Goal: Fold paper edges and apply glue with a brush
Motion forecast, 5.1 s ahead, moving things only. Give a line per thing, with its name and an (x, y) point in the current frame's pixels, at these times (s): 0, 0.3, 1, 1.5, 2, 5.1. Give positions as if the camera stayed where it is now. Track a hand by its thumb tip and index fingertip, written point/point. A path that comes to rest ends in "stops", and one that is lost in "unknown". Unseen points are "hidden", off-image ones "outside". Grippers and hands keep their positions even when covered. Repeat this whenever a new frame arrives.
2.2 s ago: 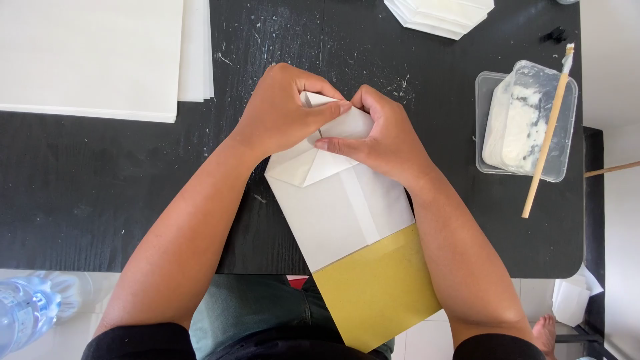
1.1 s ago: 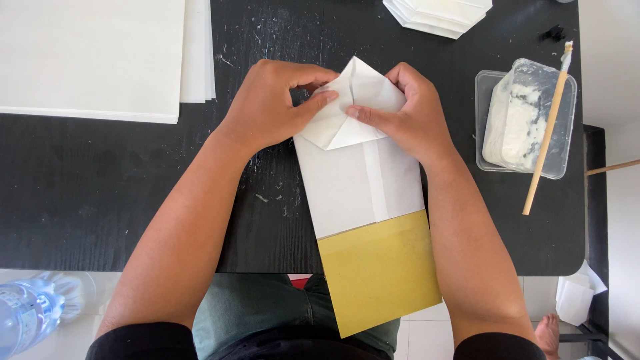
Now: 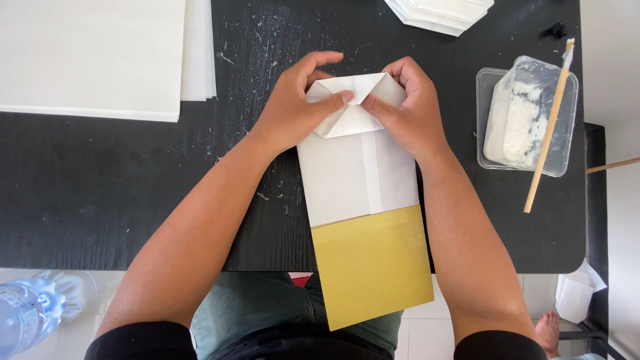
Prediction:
white and yellow paper bag: (364, 200) (364, 201) (362, 200) (358, 199) (356, 198) (365, 178)
wooden glue brush: (550, 125) (550, 125) (550, 125) (550, 125) (550, 125) outside
left hand: (350, 95)/(343, 59) (354, 106)/(350, 69) (327, 77)/(340, 86) (355, 109)/(345, 83) (334, 79)/(331, 68) unknown
right hand: (358, 93)/(380, 86) (380, 89)/(378, 86) (353, 93)/(378, 63) (376, 73)/(383, 61) (358, 84)/(386, 51) outside

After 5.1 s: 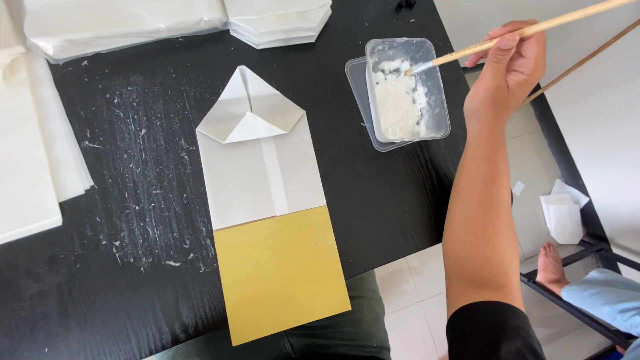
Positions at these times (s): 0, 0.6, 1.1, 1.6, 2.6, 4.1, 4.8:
wooden glue brush: (525, 32) (499, 36) (503, 37) (490, 40) (488, 40) (512, 44) (497, 46)
right hand: (513, 35)/(493, 38) (489, 40)/(469, 40) (485, 41)/(469, 45) (483, 41)/(469, 45) (478, 41)/(464, 47) (497, 36)/(480, 42) (471, 43)/(457, 50)

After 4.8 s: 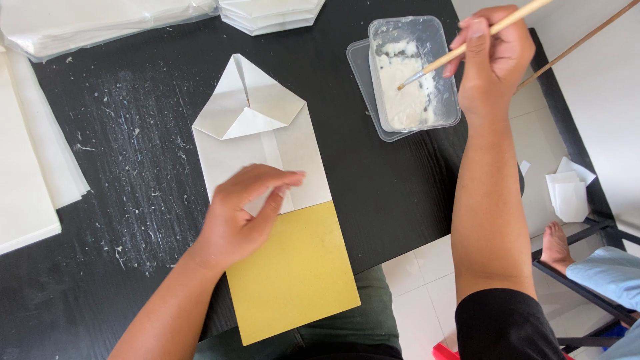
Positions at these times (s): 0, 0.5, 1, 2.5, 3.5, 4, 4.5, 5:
white and yellow paper bag: (276, 207) (273, 204) (289, 233) (288, 235) (282, 236) (289, 230) stops
wooden glue brush: (508, 21) (513, 32) (508, 22) (408, 73) (403, 75) (367, 92) stops
left hand: (281, 185)/(299, 177) (229, 146)/(207, 110) (253, 171)/(240, 130) (309, 206)/(301, 164) (318, 214)/(300, 171) (330, 232)/(307, 177) (331, 232)/(310, 188) (333, 233)/(313, 188)
right hand: (478, 18)/(462, 27) (475, 36)/(465, 27) (472, 26)/(465, 21) (379, 81)/(380, 72) (367, 81)/(371, 66) (321, 119)/(325, 102) (312, 126)/(316, 111) (316, 127)/(319, 113)

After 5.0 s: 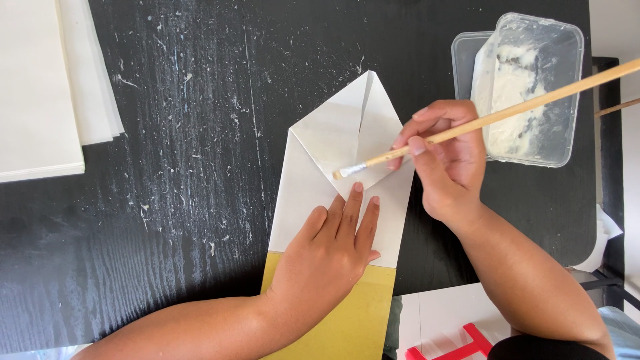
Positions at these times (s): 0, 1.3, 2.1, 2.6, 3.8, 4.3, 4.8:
wooden glue brush: (492, 118) (486, 124) (500, 115) (506, 109) (509, 91) (526, 96) (535, 95)
left hand: (375, 251)/(373, 200) (375, 257)/(384, 203) (375, 260)/(383, 207) (377, 259)/(384, 212) (335, 184)/(348, 189) (338, 189)/(348, 190) (337, 190)/(347, 191)
right hand: (412, 138)/(419, 122) (404, 143)/(412, 125) (417, 145)/(426, 131) (427, 136)/(434, 122) (416, 133)/(426, 121) (428, 131)/(440, 120) (431, 132)/(443, 120)

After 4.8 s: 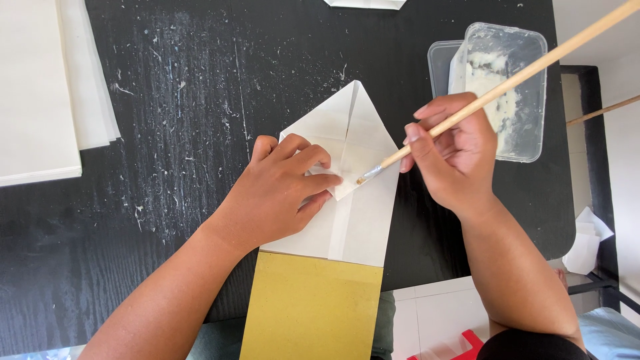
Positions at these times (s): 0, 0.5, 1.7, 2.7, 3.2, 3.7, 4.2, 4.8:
wooden glue brush: (497, 92) (507, 97) (475, 89) (478, 96) (495, 87) (596, 99) outside (520, 106)
left hand: (325, 188)/(335, 188) (326, 189)/(334, 189) (325, 189)/(334, 190) (326, 190)/(334, 190) (326, 192)/(335, 188) (323, 191)/(336, 174) (325, 195)/(341, 170) (321, 194)/(338, 175)
right hand: (408, 129)/(418, 118) (416, 131)/(430, 128) (390, 134)/(399, 132) (388, 144)/(396, 142) (409, 125)/(419, 125) (625, 93)/(595, 88) outside (515, 96)/(511, 66)

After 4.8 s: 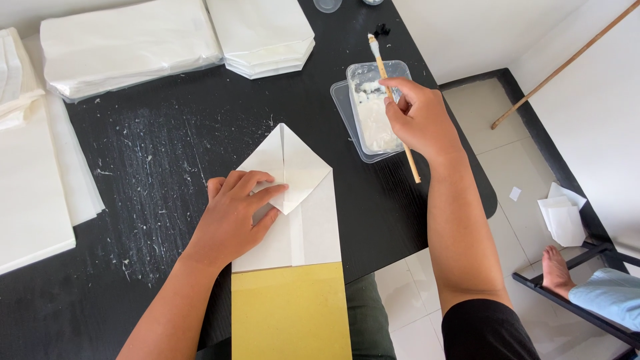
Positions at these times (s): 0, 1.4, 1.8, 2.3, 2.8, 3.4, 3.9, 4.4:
white and yellow paper bag: (287, 254) (272, 240) (267, 237) (269, 232) (260, 228) stops
left hand: (275, 211)/(285, 194) (250, 191)/(251, 180) (231, 179)/(227, 165) (230, 175)/(219, 155) (226, 166)/(232, 158) (209, 192)/(215, 186) (209, 202)/(214, 190) (206, 200)/(214, 190)
right hand: (390, 103)/(380, 85) (273, 194)/(253, 166) (247, 183)/(234, 150) (247, 177)/(235, 143) (247, 171)/(238, 160) (249, 171)/(244, 165) (251, 174)/(233, 144) (244, 179)/(230, 144)

